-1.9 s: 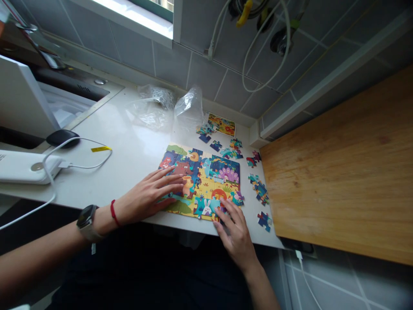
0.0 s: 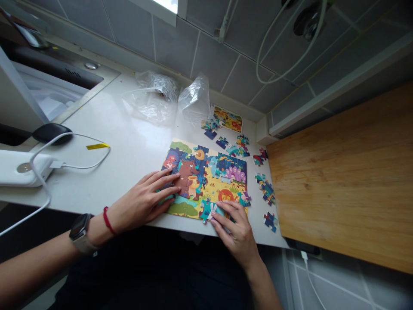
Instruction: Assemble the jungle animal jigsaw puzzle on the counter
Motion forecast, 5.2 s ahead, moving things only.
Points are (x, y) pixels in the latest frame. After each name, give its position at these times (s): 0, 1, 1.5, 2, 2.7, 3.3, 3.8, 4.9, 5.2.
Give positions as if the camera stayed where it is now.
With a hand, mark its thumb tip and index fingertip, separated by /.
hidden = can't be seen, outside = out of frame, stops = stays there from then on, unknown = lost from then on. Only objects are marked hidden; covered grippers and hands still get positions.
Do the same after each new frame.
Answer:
teal puzzle piece with white rabbit: (210, 211) (214, 195) (209, 193) (211, 194) stops
purple and teal puzzle piece with white animal: hidden hidden hidden hidden (238, 216) (218, 214) stops
left hand: (170, 199)/(181, 190) (170, 199)/(180, 191) (170, 198)/(180, 190) (170, 198)/(180, 191) (169, 200)/(181, 189) (169, 200)/(181, 190) (169, 199)/(180, 190) (169, 193)/(178, 187) (172, 192)/(170, 164)
right hand: (216, 219)/(210, 213) (216, 202)/(210, 196) (210, 202)/(203, 197) (212, 207)/(203, 197) (239, 227)/(240, 214) (220, 223)/(215, 215) (220, 224)/(214, 215) (222, 222)/(218, 213) (220, 222)/(218, 213)

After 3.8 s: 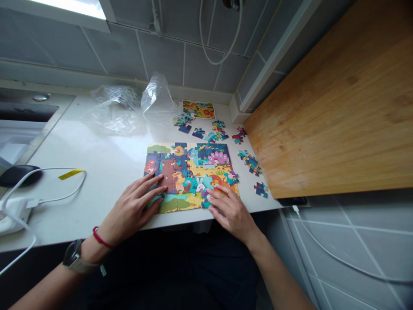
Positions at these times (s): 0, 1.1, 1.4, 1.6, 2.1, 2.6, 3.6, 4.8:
left hand: (158, 200)/(167, 189) (156, 195)/(163, 186) (160, 193)/(149, 168) (158, 192)/(151, 170) (155, 191)/(152, 177) (150, 188)/(150, 173) (151, 191)/(155, 176) (153, 191)/(154, 176)
right hand: (213, 206)/(205, 200) (213, 204)/(208, 198) (212, 205)/(208, 198) (213, 205)/(206, 198) (212, 205)/(206, 198) (230, 202)/(224, 202) (238, 181)/(233, 170) (251, 177)/(251, 169)

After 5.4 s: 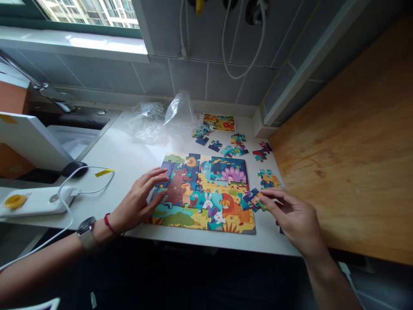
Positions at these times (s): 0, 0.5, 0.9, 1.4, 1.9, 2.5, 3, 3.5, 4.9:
dark blue and orange puzzle piece: (254, 200) (198, 181) (199, 181) (202, 181) (200, 181) (198, 183) (202, 170) stops
left hand: (164, 193)/(170, 180) (189, 168)/(196, 168) (189, 175)/(195, 174) (190, 190)/(196, 188) (190, 189)/(197, 190) (190, 187)/(196, 178) (189, 175)/(195, 170) (192, 184)/(201, 179) (192, 179)/(201, 175)
right hand: (262, 196)/(261, 193) (203, 178)/(198, 177) (205, 176)/(200, 174) (206, 174)/(202, 172) (203, 180)/(199, 178) (202, 179)/(199, 174) (203, 162)/(204, 164) (220, 154)/(220, 158) (206, 173)/(203, 168)

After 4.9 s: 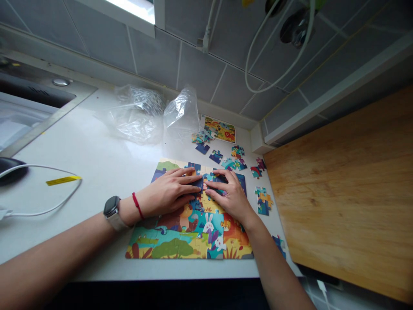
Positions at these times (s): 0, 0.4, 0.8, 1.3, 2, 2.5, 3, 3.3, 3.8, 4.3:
teal, navy and pink puzzle piece: hidden hidden (245, 222) (245, 222) (245, 222) (247, 224) (249, 223) (256, 231) (251, 225) (251, 219)
left hand: (192, 197)/(202, 191) (192, 197)/(202, 193) (192, 197)/(202, 193) (187, 178)/(192, 160) (165, 152)/(175, 150) (174, 162)/(182, 162) (181, 173)/(188, 173) (177, 169)/(185, 168) (163, 150)/(168, 149) (157, 145)/(160, 145)
right hand: (207, 189)/(204, 183) (208, 191)/(203, 185) (225, 178)/(223, 169) (235, 171)/(231, 170) (262, 170)/(259, 171) (247, 225)/(248, 211) (240, 226)/(249, 214) (250, 227)/(254, 223) (251, 226)/(252, 237) (251, 227)/(249, 233)

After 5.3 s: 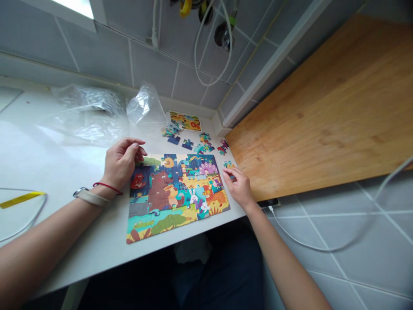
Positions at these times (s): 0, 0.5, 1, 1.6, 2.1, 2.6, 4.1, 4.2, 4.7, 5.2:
purple peacock puzzle piece: (225, 144) (224, 143) (225, 142) (219, 165) (213, 181) (216, 188) (216, 178) stops
teal, navy and pink puzzle piece: (216, 184) (216, 184) (216, 184) (216, 184) (216, 184) hidden hidden hidden (220, 192) (220, 193)
left hand: (139, 147)/(144, 145) (141, 146)/(147, 146) (144, 147)/(150, 147) (143, 148)/(150, 148) (146, 148)/(150, 149) (172, 162)/(176, 160) (221, 206)/(226, 195) (221, 206)/(226, 195) (221, 212)/(224, 211) (222, 221)/(224, 219)
right hand: (224, 174)/(220, 173) (222, 147)/(219, 143) (226, 147)/(225, 143) (219, 164)/(220, 156) (212, 179)/(216, 175) (214, 182)/(213, 182) (222, 170)/(216, 170) (222, 171)/(216, 170) (235, 166)/(232, 165) (240, 163)/(238, 162)

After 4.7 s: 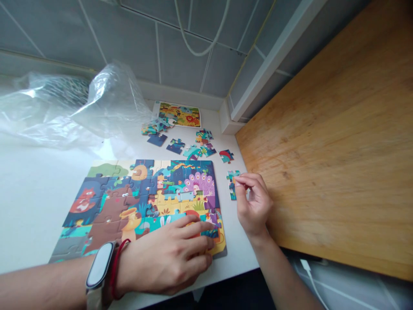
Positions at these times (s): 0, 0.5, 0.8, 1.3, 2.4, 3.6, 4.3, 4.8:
red and teal puzzle piece: (226, 156) (226, 156) (226, 156) (226, 156) (226, 156) (105, 257) (73, 250) (67, 250)
left hand: (203, 266)/(210, 264) (201, 288)/(206, 284) (201, 289)/(207, 284) (201, 288)/(206, 284) (201, 281)/(194, 284) (58, 188)/(85, 187) (50, 221)/(74, 216) (53, 232)/(72, 229)
right hand: (239, 184)/(234, 182) (249, 177)/(246, 176) (241, 179)/(238, 179) (212, 236)/(209, 226) (240, 206)/(237, 186) (94, 262)/(124, 237) (71, 257)/(93, 230) (68, 250)/(98, 226)

